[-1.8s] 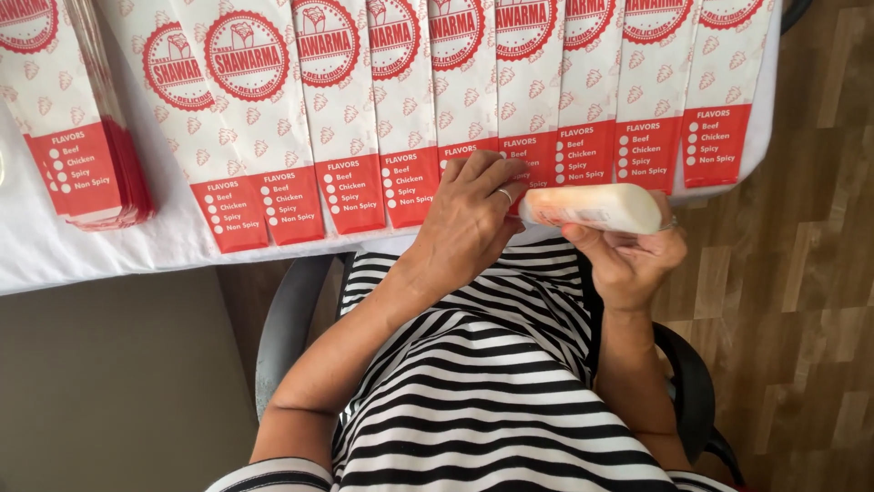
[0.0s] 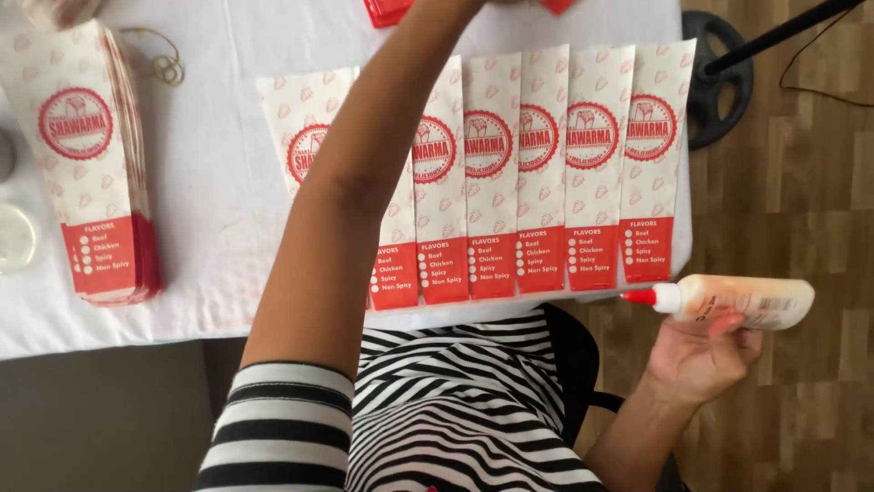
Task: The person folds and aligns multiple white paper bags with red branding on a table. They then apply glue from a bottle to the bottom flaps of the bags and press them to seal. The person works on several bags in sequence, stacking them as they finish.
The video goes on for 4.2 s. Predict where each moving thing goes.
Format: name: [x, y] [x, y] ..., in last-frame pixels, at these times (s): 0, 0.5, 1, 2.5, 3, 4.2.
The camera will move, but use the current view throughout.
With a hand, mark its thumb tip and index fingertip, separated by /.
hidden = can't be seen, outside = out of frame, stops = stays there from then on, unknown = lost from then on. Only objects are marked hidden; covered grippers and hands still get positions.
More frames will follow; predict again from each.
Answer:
white glue bottle with red nozzle: [731, 301] [722, 304] [693, 299] [545, 295] [580, 290] [638, 291]
right hand: [730, 320]/[746, 300] [726, 320]/[739, 292] [704, 316]/[716, 285] [531, 308]/[566, 274] [573, 297]/[609, 256] [634, 300]/[665, 260]

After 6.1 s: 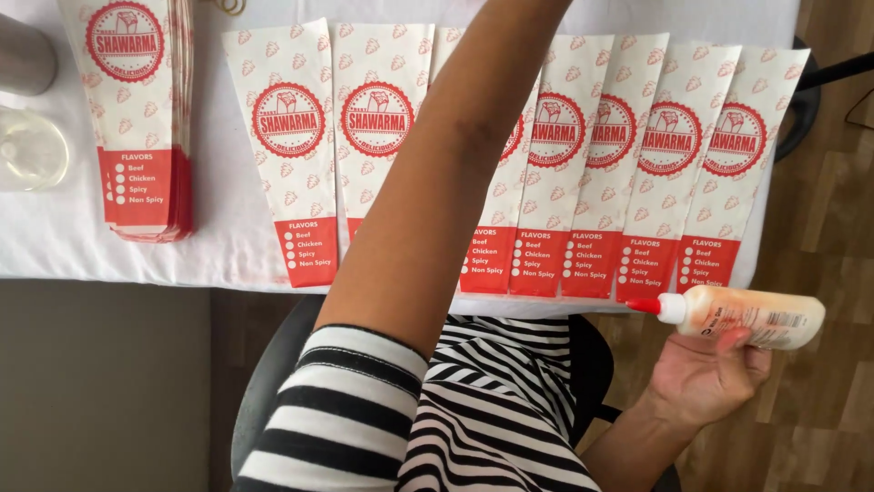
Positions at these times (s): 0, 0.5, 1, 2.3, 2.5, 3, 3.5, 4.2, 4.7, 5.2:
white glue bottle with red nozzle: [740, 316] [724, 315] [645, 300] [571, 308] [531, 303] [566, 307] [598, 310] [481, 288] [526, 296] [492, 292]
right hand: [740, 327]/[765, 298] [725, 328]/[749, 291] [636, 316]/[673, 279] [551, 315]/[584, 308] [514, 314]/[547, 309] [547, 315]/[581, 316] [584, 318]/[633, 295] [472, 305]/[503, 287] [512, 308]/[547, 291] [476, 303]/[505, 293]

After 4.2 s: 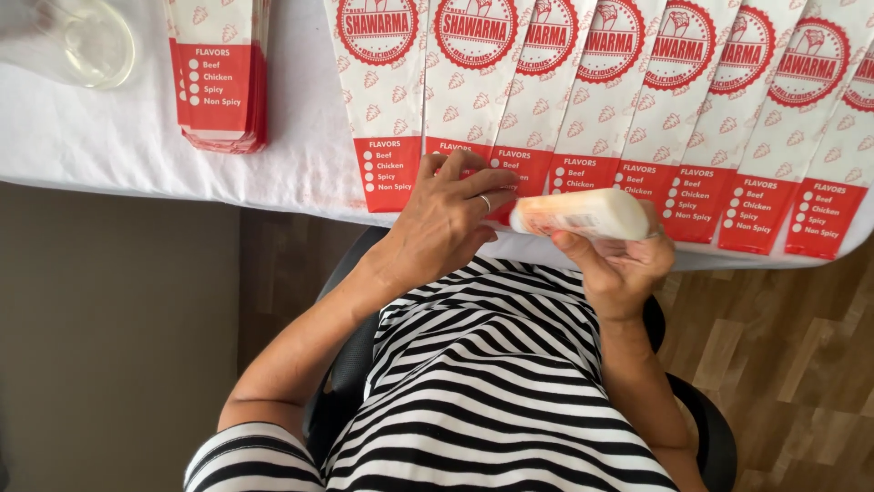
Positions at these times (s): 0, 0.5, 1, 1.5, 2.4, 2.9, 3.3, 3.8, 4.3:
white glue bottle with red nozzle: [579, 215] [635, 221] [594, 217] [580, 202] [549, 202] [544, 207] [517, 186] [414, 183] [465, 189]
left hand: [496, 236]/[509, 200] [512, 212]/[514, 191] [480, 194]/[516, 186] [449, 195]/[444, 194] [445, 203]/[442, 192] [416, 188]/[441, 194] [385, 197]/[383, 187] [382, 222]/[378, 190] [383, 199]/[382, 184]
right hand: [567, 232]/[605, 213] [619, 233]/[659, 217] [575, 228]/[608, 219] [567, 218]/[600, 196] [537, 222]/[569, 200] [532, 224]/[563, 198] [508, 209]/[542, 175] [403, 210]/[427, 179] [453, 210]/[479, 183]

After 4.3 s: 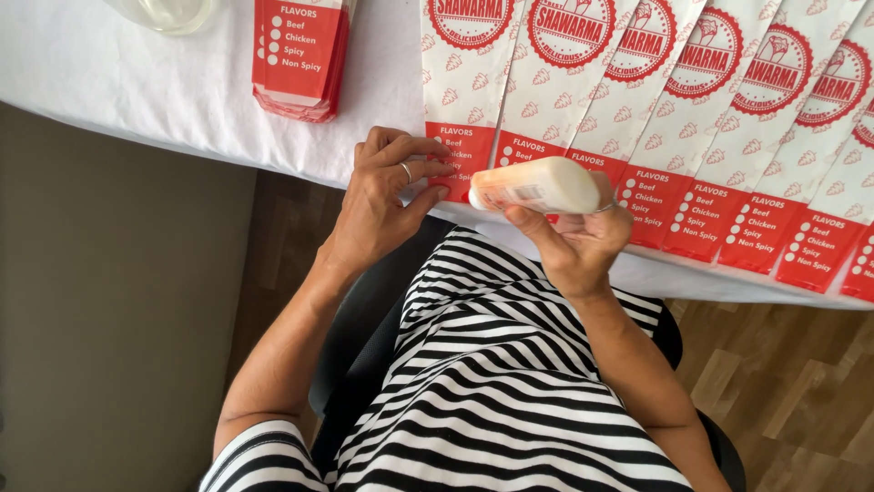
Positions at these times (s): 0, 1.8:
left hand: [450, 187]/[452, 171] [435, 147]/[443, 128]
right hand: [518, 207]/[552, 183] outside

